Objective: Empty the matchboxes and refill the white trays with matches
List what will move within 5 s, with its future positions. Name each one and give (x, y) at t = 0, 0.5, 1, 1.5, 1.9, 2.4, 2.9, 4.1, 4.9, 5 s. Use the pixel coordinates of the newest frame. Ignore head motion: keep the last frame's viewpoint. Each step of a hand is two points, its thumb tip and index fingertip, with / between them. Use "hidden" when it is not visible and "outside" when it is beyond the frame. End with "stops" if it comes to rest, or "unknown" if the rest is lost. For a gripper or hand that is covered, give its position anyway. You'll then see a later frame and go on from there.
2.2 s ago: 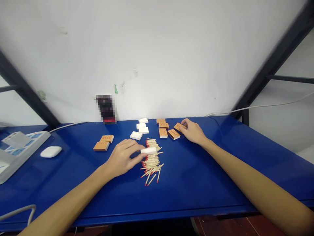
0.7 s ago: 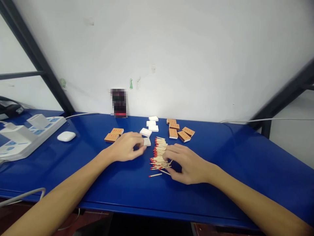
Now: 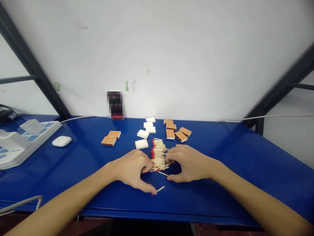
left hand: (154, 193)/(139, 172) (151, 178)/(140, 169) (151, 171)/(141, 169) (152, 171)/(142, 169) (153, 170)/(142, 169) (154, 168)/(146, 164) (153, 168)/(149, 166) (154, 161)/(147, 159) stops
right hand: (168, 179)/(173, 167) (171, 172)/(172, 167) (171, 174)/(176, 168) (168, 172)/(174, 169) (167, 173)/(172, 171) (162, 173)/(168, 171) (156, 176)/(160, 170) (167, 166)/(168, 158) (165, 164)/(166, 161) (165, 164)/(165, 162)

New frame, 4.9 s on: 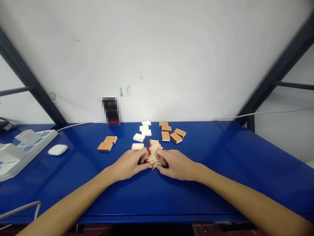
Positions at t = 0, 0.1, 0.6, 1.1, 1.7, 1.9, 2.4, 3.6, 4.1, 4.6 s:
orange matchbox sleeve: (105, 147) (105, 147) (105, 147) (105, 147) (105, 147) (105, 147) (105, 147) (146, 167) (145, 172) (155, 157)
left hand: (152, 165)/(142, 163) (152, 165)/(142, 163) (152, 166)/(149, 165) (150, 164)/(150, 165) (156, 165)/(154, 165) (155, 161)/(155, 159) (105, 130)/(107, 130) (155, 179)/(158, 156) (156, 187)/(158, 160) (147, 162)/(149, 149)
right hand: (161, 167)/(162, 164) (161, 167)/(161, 164) (159, 166)/(159, 169) (158, 166)/(158, 168) (164, 156)/(163, 157) (167, 152)/(165, 153) (151, 174)/(145, 165) (155, 168)/(150, 166) (156, 171)/(144, 171) (164, 151)/(156, 155)

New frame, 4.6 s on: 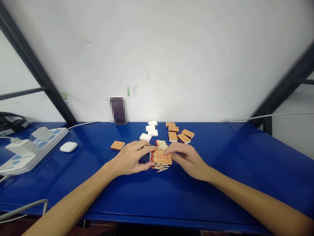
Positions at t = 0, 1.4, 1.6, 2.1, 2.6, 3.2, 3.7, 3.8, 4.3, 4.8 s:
orange matchbox sleeve: (163, 157) (175, 170) (179, 169) (187, 132) (186, 135) stops
white matchbox tray: (153, 157) (159, 174) (160, 175) (160, 178) (159, 175) (162, 175) (161, 167) stops
left hand: (154, 162)/(156, 149) (153, 182)/(154, 174) (152, 182)/(152, 172) (155, 188)/(152, 175) (155, 184)/(151, 173) (157, 181)/(152, 172) (155, 169)/(151, 166) (155, 167)/(151, 165) (156, 173)/(160, 161) (163, 179)/(154, 169)
right hand: (172, 152)/(164, 156) (179, 179)/(166, 170) (184, 174)/(172, 165) (185, 134)/(188, 133) (167, 187)/(166, 181) (166, 177)/(163, 178) (165, 167)/(163, 166) (165, 166)/(164, 165) (165, 162)/(163, 162) (168, 172)/(160, 165)

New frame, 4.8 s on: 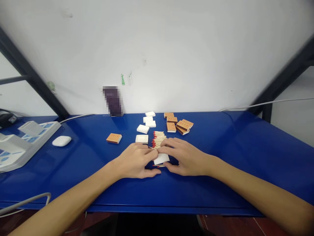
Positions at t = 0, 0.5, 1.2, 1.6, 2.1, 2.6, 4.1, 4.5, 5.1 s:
white matchbox tray: (161, 159) (162, 153) (164, 146) (161, 144) (170, 128) (161, 124) (135, 133) stops
orange matchbox sleeve: (114, 138) (114, 138) (114, 138) hidden hidden hidden hidden (146, 153) (155, 146)
left hand: (161, 170)/(152, 161) (159, 161)/(149, 159) (157, 167)/(148, 162) (129, 129)/(127, 133) (127, 132)/(120, 137) (133, 140)/(132, 136) (132, 134)/(135, 123) (146, 156)/(157, 137) (151, 155)/(158, 141)
right hand: (165, 162)/(158, 156) (165, 159)/(159, 151) (167, 151)/(163, 145) (166, 149)/(163, 143) (172, 131)/(169, 120) (164, 129)/(166, 123) (170, 137)/(175, 144) (161, 157)/(167, 156) (163, 148)/(164, 146)

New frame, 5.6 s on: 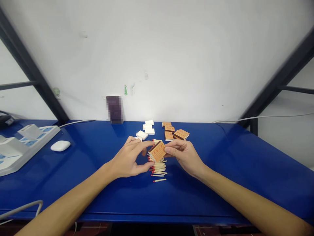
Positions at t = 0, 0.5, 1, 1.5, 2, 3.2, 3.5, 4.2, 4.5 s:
orange matchbox sleeve: (158, 151) (159, 149) (159, 150) (157, 152) (167, 162) (156, 156) (157, 157) (157, 157) (156, 161)
white matchbox tray: hidden (151, 153) (150, 152) (150, 158) hidden hidden hidden (165, 158) (165, 164)
left hand: (154, 162)/(155, 144) (151, 155)/(156, 143) (152, 158)/(154, 144) (157, 167)/(150, 153) (156, 166)/(163, 152) (155, 164)/(159, 147) (156, 166)/(160, 149) (158, 167)/(160, 149) (157, 171)/(161, 153)
right hand: (165, 148)/(164, 148) (165, 147)/(163, 147) (165, 149)/(167, 149) (165, 152)/(166, 152) (166, 150)/(161, 144) (166, 157)/(158, 147) (166, 157)/(161, 150) (165, 157)/(157, 150) (166, 164)/(161, 159)

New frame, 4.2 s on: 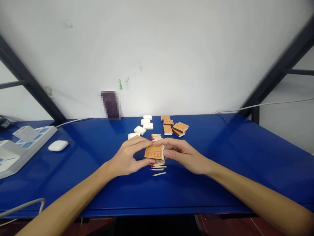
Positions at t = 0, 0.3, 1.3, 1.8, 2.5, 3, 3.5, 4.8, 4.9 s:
orange matchbox sleeve: (154, 152) (154, 156) (161, 155) (160, 147) (162, 152) (162, 151) (161, 149) (176, 155) (175, 156)
white matchbox tray: (162, 153) (162, 159) (150, 152) (149, 150) (152, 155) (151, 154) (151, 152) (155, 154) (156, 157)
left hand: (156, 161)/(157, 144) (155, 166)/(158, 148) (151, 159)/(160, 143) (151, 156)/(156, 141) (153, 158)/(160, 145) (151, 158)/(157, 146) (150, 156)/(155, 146) (149, 160)/(157, 147) (150, 163)/(158, 149)
right hand: (163, 152)/(154, 145) (163, 158)/(158, 154) (166, 156)/(168, 155) (165, 148)/(156, 140) (159, 152)/(154, 147) (159, 149)/(154, 145) (160, 148)/(155, 144) (163, 163)/(160, 150) (164, 166)/(161, 152)

